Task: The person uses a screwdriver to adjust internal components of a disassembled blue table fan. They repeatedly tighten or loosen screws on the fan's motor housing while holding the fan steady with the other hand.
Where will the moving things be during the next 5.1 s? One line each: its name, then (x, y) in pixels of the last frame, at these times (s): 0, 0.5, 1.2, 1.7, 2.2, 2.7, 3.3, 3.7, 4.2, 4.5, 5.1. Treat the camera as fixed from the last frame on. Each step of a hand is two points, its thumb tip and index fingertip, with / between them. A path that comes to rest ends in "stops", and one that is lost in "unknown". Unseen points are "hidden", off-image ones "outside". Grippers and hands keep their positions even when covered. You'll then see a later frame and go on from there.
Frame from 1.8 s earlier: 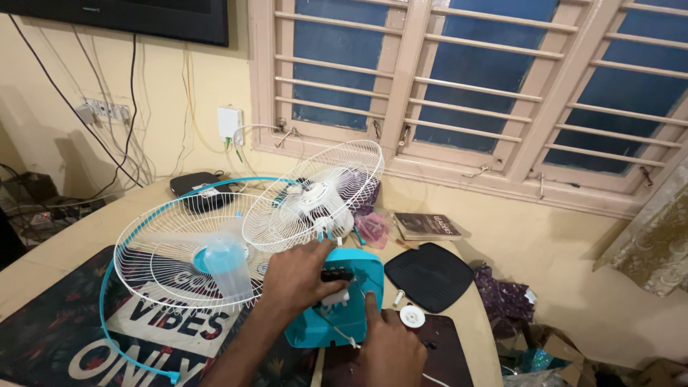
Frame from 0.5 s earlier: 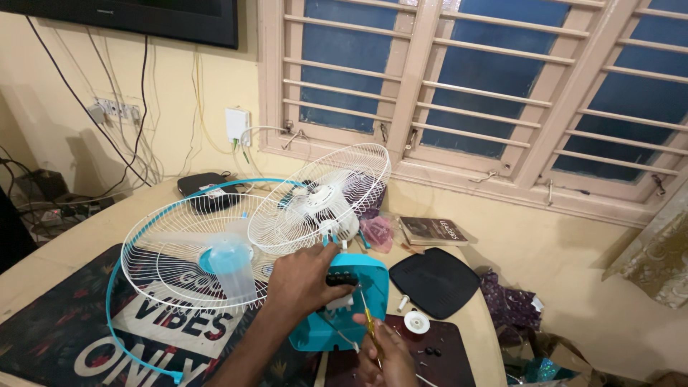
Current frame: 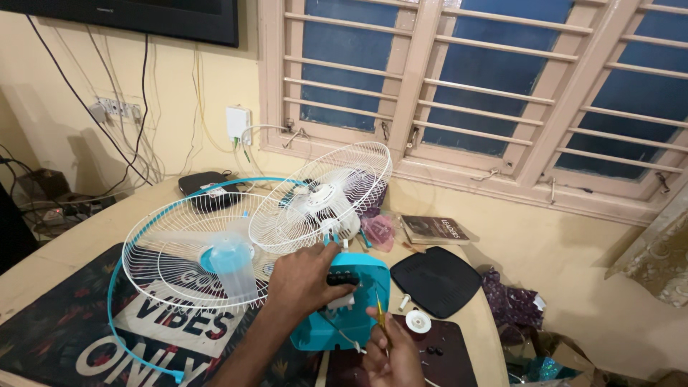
yellow-handled screwdriver: (381, 315) (369, 318) (370, 319) (369, 310) (365, 300) (363, 305) (369, 318) (372, 321) (372, 321) (370, 311) (364, 300)
right hand: (389, 316)/(368, 313) (380, 323)/(358, 320) (379, 321)/(357, 318) (376, 314)/(359, 315) (366, 328)/(367, 300) (367, 329)/(370, 310) (379, 318)/(363, 305) (381, 321)/(365, 309) (380, 319)/(364, 306) (377, 315)/(365, 308) (372, 333)/(369, 300)

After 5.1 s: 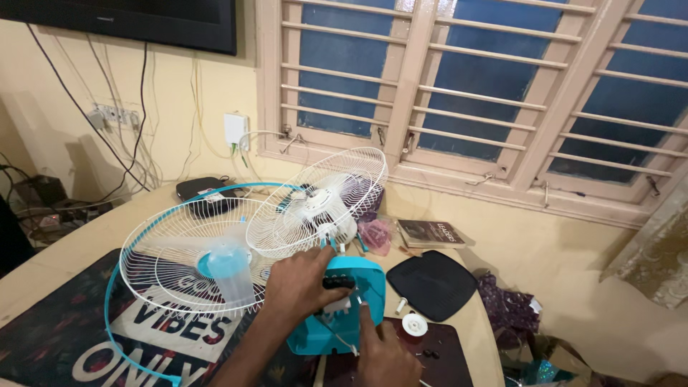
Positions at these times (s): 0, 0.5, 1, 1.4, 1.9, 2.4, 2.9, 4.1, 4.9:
yellow-handled screwdriver: (360, 302) (417, 332) (404, 368) (400, 372) (393, 364) (399, 364) (408, 368) stops
right hand: (368, 336)/(365, 302) (412, 340)/(409, 325) (398, 370)/(404, 360) (393, 382)/(396, 367) (397, 375)/(389, 356) (393, 362)/(396, 351) (366, 290)/(360, 308) (356, 291)/(362, 303) (377, 312)/(377, 306)

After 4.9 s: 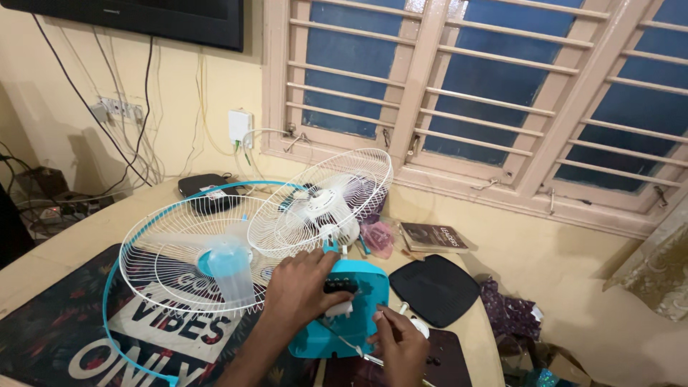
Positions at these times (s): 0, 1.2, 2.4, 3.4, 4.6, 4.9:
yellow-handled screwdriver: (406, 373) (406, 373) (406, 373) (389, 373) (366, 336) (356, 332)
left hand: (348, 299)/(334, 260) (349, 296)/(333, 258) (346, 291)/(336, 252) (300, 267)/(323, 267) (318, 315)/(309, 267) (315, 306)/(315, 294)
right hand: (379, 315)/(380, 309) (402, 350)/(401, 345) (377, 331)/(377, 325) (386, 380)/(386, 367) (362, 336)/(354, 330) (349, 343)/(354, 312)

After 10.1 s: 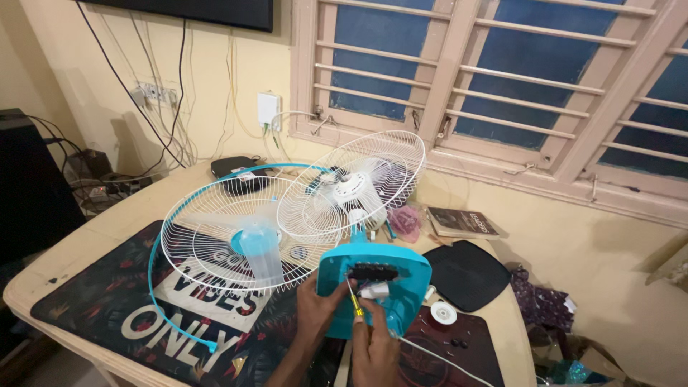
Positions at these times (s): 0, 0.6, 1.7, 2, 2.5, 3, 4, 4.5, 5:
yellow-handled screwdriver: (356, 305) (359, 305) (358, 292) (356, 290) (361, 309) (355, 306) (356, 303) (355, 300) (352, 292)
left hand: (352, 282)/(348, 279) (363, 285)/(354, 253) (362, 282)/(352, 259) (361, 282)/(351, 255) (358, 282)/(350, 257) stops
right hand: (362, 319)/(363, 302) (361, 323)/(360, 291) (369, 329)/(365, 286) (370, 328)/(361, 284) (372, 320)/(354, 314) (363, 315)/(347, 307) (361, 311)/(352, 303) (359, 312)/(358, 290) (361, 331)/(358, 289)

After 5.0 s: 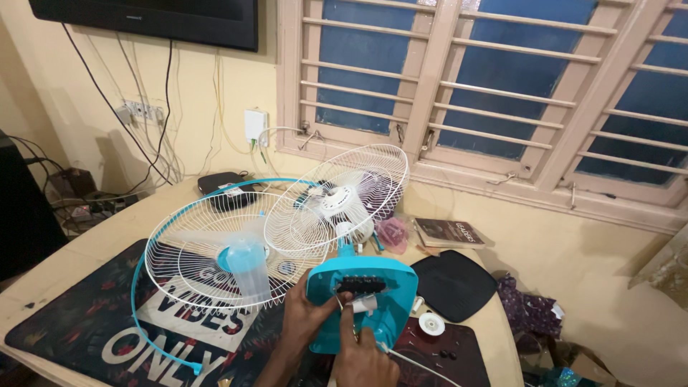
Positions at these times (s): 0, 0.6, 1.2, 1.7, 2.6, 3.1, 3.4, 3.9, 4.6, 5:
yellow-handled screwdriver: (341, 305) (348, 319) (343, 322) (347, 324) (345, 318) (348, 318) (348, 318) (352, 312) (350, 305) (357, 322)
right hand: (350, 345)/(346, 301) (353, 330)/(344, 322) (355, 333)/(336, 328) (361, 330)/(337, 323) (353, 325)/(337, 324) (352, 326)/(340, 322) (358, 325)/(341, 325) (356, 319)/(354, 308) (355, 330)/(357, 301) (367, 328)/(349, 328)

